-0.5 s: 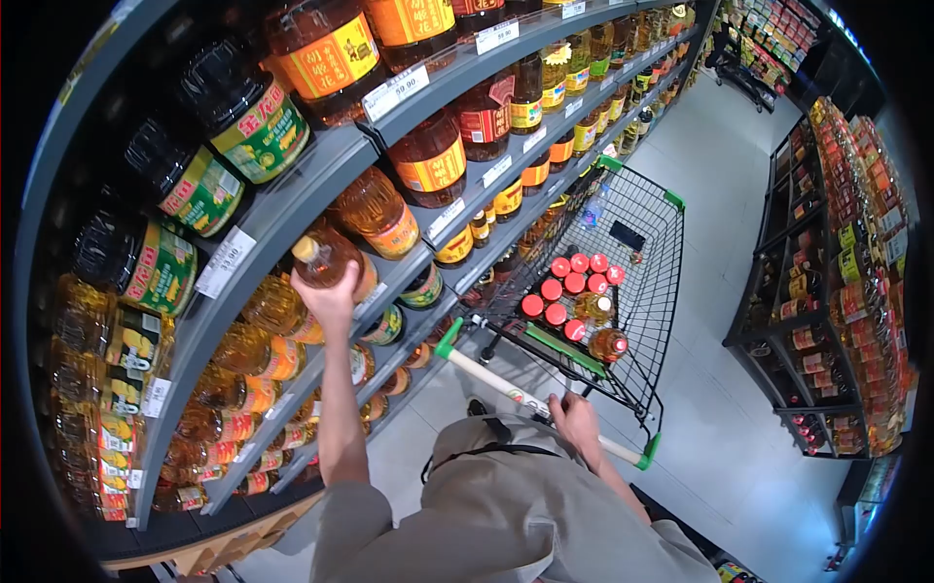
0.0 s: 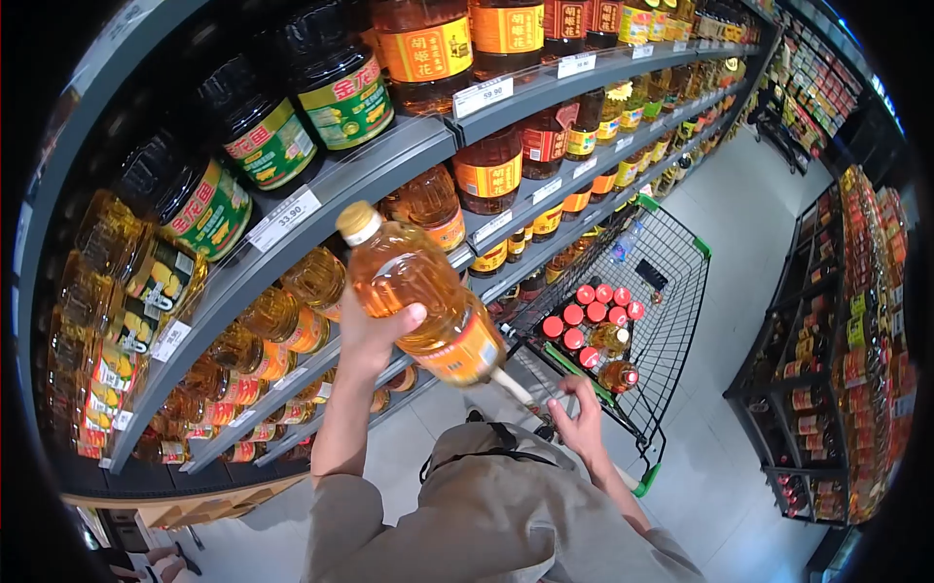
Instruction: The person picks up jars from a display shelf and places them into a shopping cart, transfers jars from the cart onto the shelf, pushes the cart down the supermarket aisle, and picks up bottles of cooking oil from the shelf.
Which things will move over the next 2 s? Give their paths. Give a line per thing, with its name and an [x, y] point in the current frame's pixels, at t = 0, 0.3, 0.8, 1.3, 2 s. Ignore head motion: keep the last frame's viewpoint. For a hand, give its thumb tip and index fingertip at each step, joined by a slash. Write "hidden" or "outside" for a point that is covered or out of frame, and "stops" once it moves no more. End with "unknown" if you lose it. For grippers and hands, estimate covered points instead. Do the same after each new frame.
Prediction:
large bottle of golden cooking oil with orange label and yellow cap: [423, 299] [508, 340] [544, 347] [560, 352] [519, 383]
left hand: [420, 311]/[390, 255] [506, 302]/[513, 279] [497, 295]/[519, 287] [503, 322]/[527, 298] [493, 429]/[541, 342]
right hand: [551, 401]/[561, 384] [555, 398]/[515, 354] [590, 378]/[520, 372] [584, 372]/[507, 385] [535, 444]/[571, 370]

